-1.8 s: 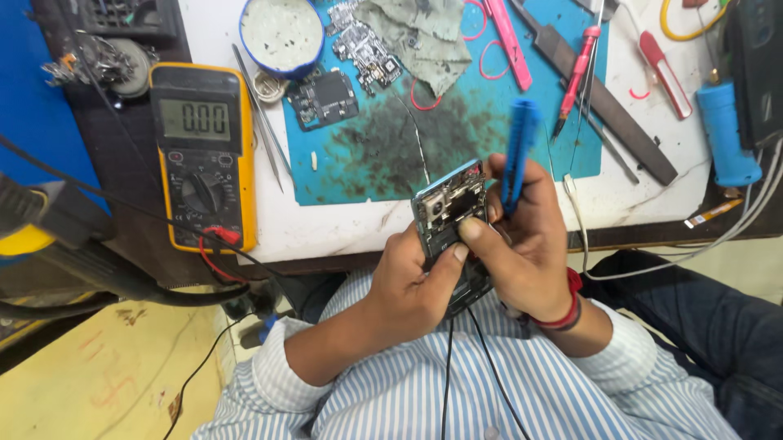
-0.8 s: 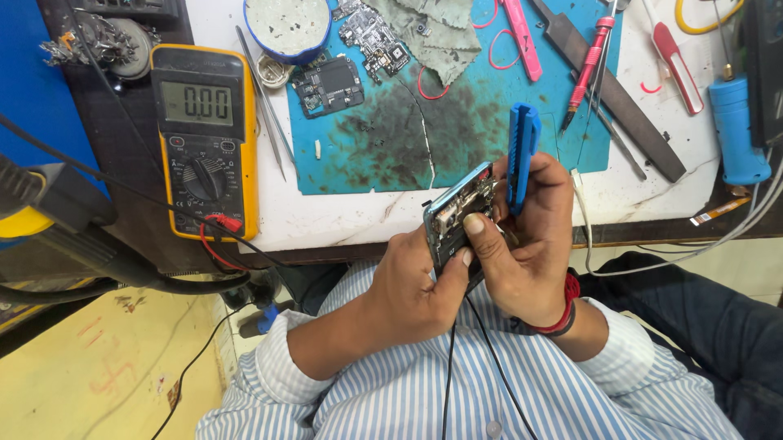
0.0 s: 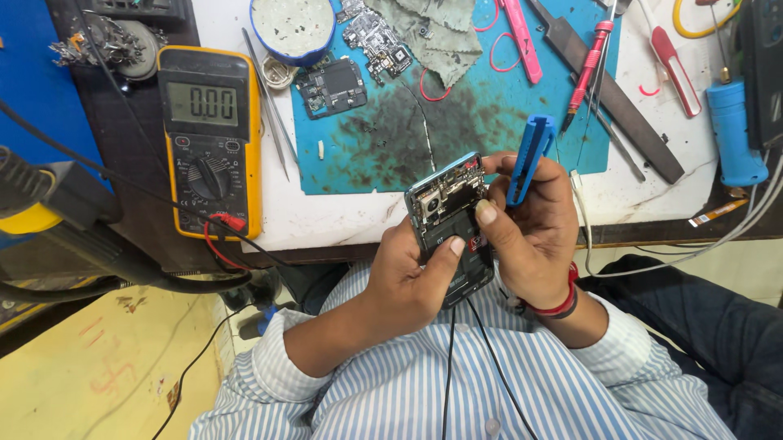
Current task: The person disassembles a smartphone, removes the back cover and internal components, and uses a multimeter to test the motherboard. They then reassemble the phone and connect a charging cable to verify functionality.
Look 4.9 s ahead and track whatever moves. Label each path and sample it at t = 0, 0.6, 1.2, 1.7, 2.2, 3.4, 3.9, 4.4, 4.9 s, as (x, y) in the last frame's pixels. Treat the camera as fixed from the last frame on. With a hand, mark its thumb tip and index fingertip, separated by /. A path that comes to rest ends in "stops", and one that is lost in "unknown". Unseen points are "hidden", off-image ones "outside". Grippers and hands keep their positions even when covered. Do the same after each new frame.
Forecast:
opened smartphone: (453, 230) (453, 229) (449, 229) (453, 231) (448, 227) (451, 228) (457, 228) (442, 221) (418, 200)
blue utility knife: (530, 159) (521, 165) (524, 162) (525, 166) (509, 154) (548, 163) (531, 184) (490, 146) (513, 73)
phone motherboard with camera: (448, 197) (451, 199) (444, 197) (450, 201) (442, 194) (448, 200) (456, 208) (432, 191) (394, 177)
left hand: (457, 243)/(471, 230) (459, 245)/(476, 216) (456, 241)/(477, 232) (459, 248)/(475, 224) (457, 239)/(469, 227) (455, 244)/(468, 228) (462, 253)/(468, 220) (440, 237)/(461, 212) (354, 223)/(413, 142)
right hand: (482, 211)/(510, 168) (473, 207)/(511, 175) (489, 208)/(516, 166) (484, 200)/(518, 173) (482, 193)/(496, 163) (493, 201)/(502, 179) (484, 204)/(520, 178) (471, 194)/(497, 152) (449, 238)/(465, 162)

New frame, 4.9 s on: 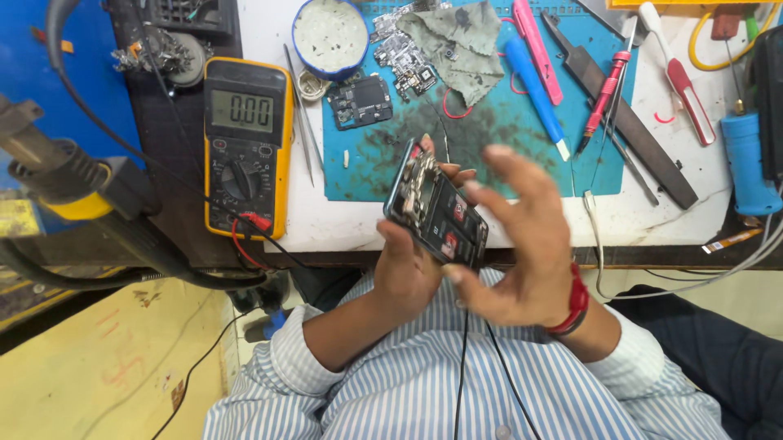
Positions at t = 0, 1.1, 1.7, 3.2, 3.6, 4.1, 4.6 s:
opened smartphone: (438, 210) (452, 235) (449, 235) (477, 217) (463, 212) (460, 214) (467, 212)
phone motherboard with camera: (416, 187) (428, 231) (430, 234) (483, 215) (473, 212) (470, 213) (478, 211)
left hand: (378, 228)/(434, 155) (410, 218)/(449, 174) (432, 222)/(448, 183) (494, 242)/(473, 168) (490, 245)/(453, 177) (492, 243)/(455, 179) (502, 237)/(463, 175)
right hand: (466, 248)/(485, 176) (452, 266)/(453, 206) (458, 264)/(456, 206) (520, 264)/(532, 195) (512, 237)/(514, 205) (516, 239)/(514, 207) (532, 237)/(522, 204)

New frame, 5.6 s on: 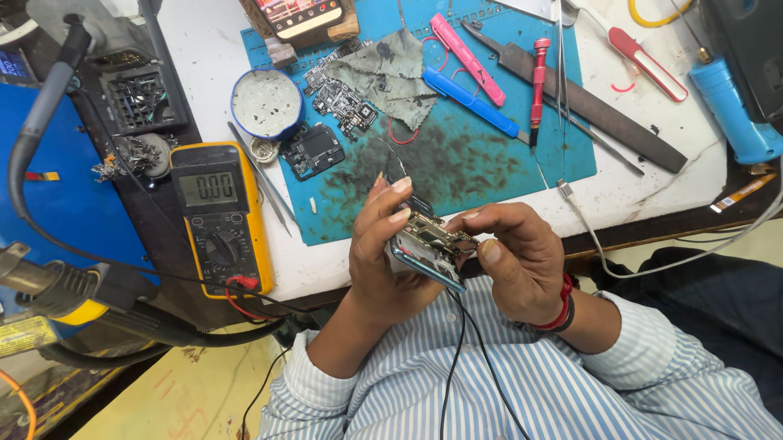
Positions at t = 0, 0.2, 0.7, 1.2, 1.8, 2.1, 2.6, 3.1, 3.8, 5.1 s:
opened smartphone: (423, 244) (423, 243) (379, 225) (375, 240) (394, 221) (395, 221) (384, 234) (395, 263) (407, 270) (424, 191)
white charging cable: (574, 204) (574, 204) (543, 204) (566, 210) (517, 262) (495, 247) stops
phone motherboard with camera: (434, 236) (434, 236) (382, 220) (311, 213) (331, 196) (332, 197) (324, 215) (373, 242) (384, 259) (440, 183)
left hand: (463, 250)/(402, 214) (461, 251)/(403, 216) (435, 250)/(350, 194) (324, 263)/(340, 164) (332, 230)/(356, 159) (332, 231)/(356, 159) (349, 260)/(351, 168) (375, 311)/(385, 181) (403, 326)/(399, 212) (460, 253)/(366, 142)
right hand: (491, 245)/(475, 221) (492, 247)/(476, 221) (524, 217)/(537, 193) (550, 200)/(568, 195) (531, 249)/(534, 237) (503, 251)/(504, 240) (489, 259)/(493, 248) (420, 355)/(416, 230) (405, 323)/(399, 238) (453, 254)/(436, 200)

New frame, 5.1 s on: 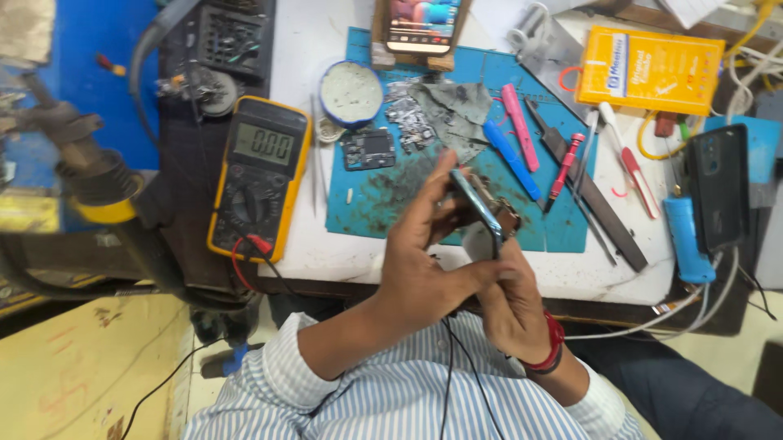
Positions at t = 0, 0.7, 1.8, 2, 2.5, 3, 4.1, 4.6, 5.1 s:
opened smartphone: (480, 213) (483, 207) (510, 204) (517, 204) (587, 213) (593, 218) (585, 222) (515, 290) (509, 322)
phone motherboard with camera: (497, 210) hidden hidden hidden hidden hidden hidden (536, 294) (522, 312)
left hand: (507, 270)/(451, 155) (444, 200)/(455, 164) (467, 216)/(466, 168) (467, 217)/(468, 170) (470, 222)/(470, 173) (471, 222)/(472, 176) (473, 224)/(475, 178) (524, 353)/(498, 225) (510, 364)/(512, 255)
right hand: (481, 275)/(476, 226) (524, 226)/(468, 208) (550, 217)/(508, 202) (559, 220)/(513, 202) (625, 246)/(553, 218) (629, 254)/(554, 224) (624, 252)/(539, 222) (542, 310)/(487, 244) (561, 349)/(518, 285)

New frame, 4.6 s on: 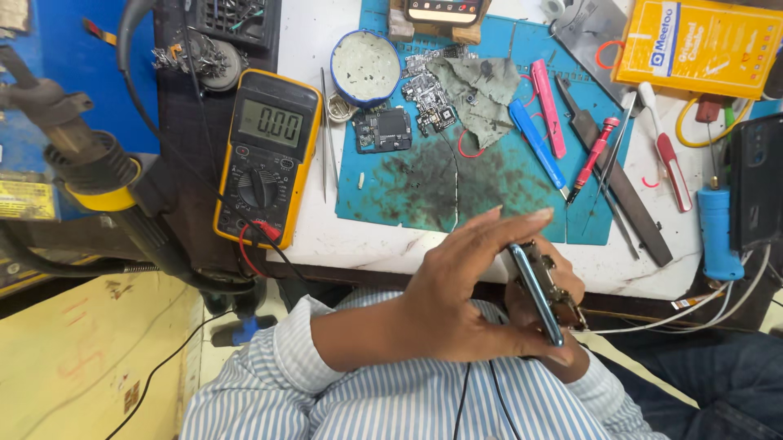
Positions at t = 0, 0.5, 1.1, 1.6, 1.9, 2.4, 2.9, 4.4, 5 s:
opened smartphone: (538, 291) (530, 326) (517, 338) (516, 343) (515, 342) (518, 342) (501, 340) (445, 222) (420, 212)
white charging cable: (618, 330) (618, 330) (618, 330) (618, 330) (618, 330) (618, 330) (618, 330) (494, 268) (509, 289)
phone motherboard with camera: (560, 297) (545, 315) (528, 324) (529, 325) (526, 322) (527, 318) (521, 318) (433, 188) (389, 163)
left hand: (545, 360)/(526, 225) (528, 367)/(540, 258) (532, 387)/(541, 275) (531, 386)/(538, 277) (530, 387)/(539, 274) (537, 391)/(542, 273) unknown
right hand: (565, 313)/(508, 237) (586, 358)/(540, 283) (582, 364)/(526, 310) (584, 362)/(527, 314) (584, 352)/(528, 313) (585, 343)/(523, 311) (581, 346)/(522, 317) (502, 271)/(493, 253) (492, 281)/(505, 281)

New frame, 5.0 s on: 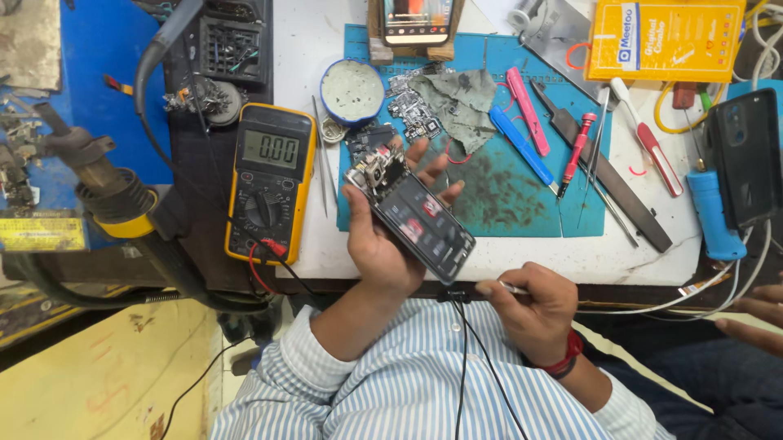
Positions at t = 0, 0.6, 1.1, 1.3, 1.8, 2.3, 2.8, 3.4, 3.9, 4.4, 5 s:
opened smartphone: (412, 216) (465, 275) (467, 278) (469, 280) (473, 284) (476, 291) stops
white charging cable: (511, 287) (545, 208) stops
phone motherboard with camera: (379, 174) (470, 228) (469, 231) (473, 233) (481, 240) (484, 248) (485, 245) (483, 244) (485, 248) (487, 248) (494, 265)
left hand: (343, 187)/(402, 140) (433, 221)/(493, 224) (432, 225)/(474, 229) (434, 235)/(478, 240) (447, 235)/(489, 246) (452, 245)/(487, 266) (451, 240)/(506, 246) stops
right hand: (492, 278)/(505, 278) (467, 268)/(472, 249) (471, 264)/(476, 248) (473, 270)/(472, 254) (485, 272)/(493, 258) (491, 283)/(501, 274) (498, 285)/(500, 266) (495, 279)/(496, 264) (497, 276)/(505, 269) (506, 274)/(514, 258) (524, 274)/(531, 262)

